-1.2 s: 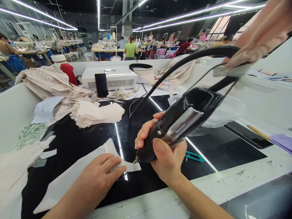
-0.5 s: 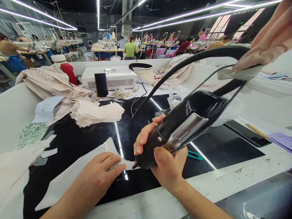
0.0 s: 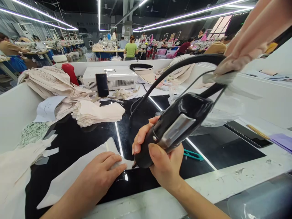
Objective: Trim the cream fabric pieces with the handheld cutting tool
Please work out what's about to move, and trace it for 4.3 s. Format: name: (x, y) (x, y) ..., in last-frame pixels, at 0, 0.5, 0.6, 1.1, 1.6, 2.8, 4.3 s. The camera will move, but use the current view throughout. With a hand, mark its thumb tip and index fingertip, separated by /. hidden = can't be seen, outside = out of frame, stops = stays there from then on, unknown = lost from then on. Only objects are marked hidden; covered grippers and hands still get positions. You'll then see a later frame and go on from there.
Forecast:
black handheld electric cutter: (173, 129) (186, 129) (190, 129) (180, 124) (165, 117) (155, 115) (153, 117)
cream fabric piece: (84, 171) (84, 171) (84, 171) (97, 161) (111, 174) (105, 175) (105, 178)
left hand: (114, 168)/(126, 166) (113, 167)/(125, 166) (113, 168)/(125, 166) (111, 162)/(118, 157) (115, 169)/(116, 175) (117, 163)/(123, 154) (120, 166)/(122, 156)
right hand: (149, 142)/(153, 124) (158, 144)/(161, 123) (159, 145)/(162, 122) (155, 134)/(159, 120) (144, 124)/(153, 122) (137, 124)/(147, 121) (136, 123)/(145, 122)

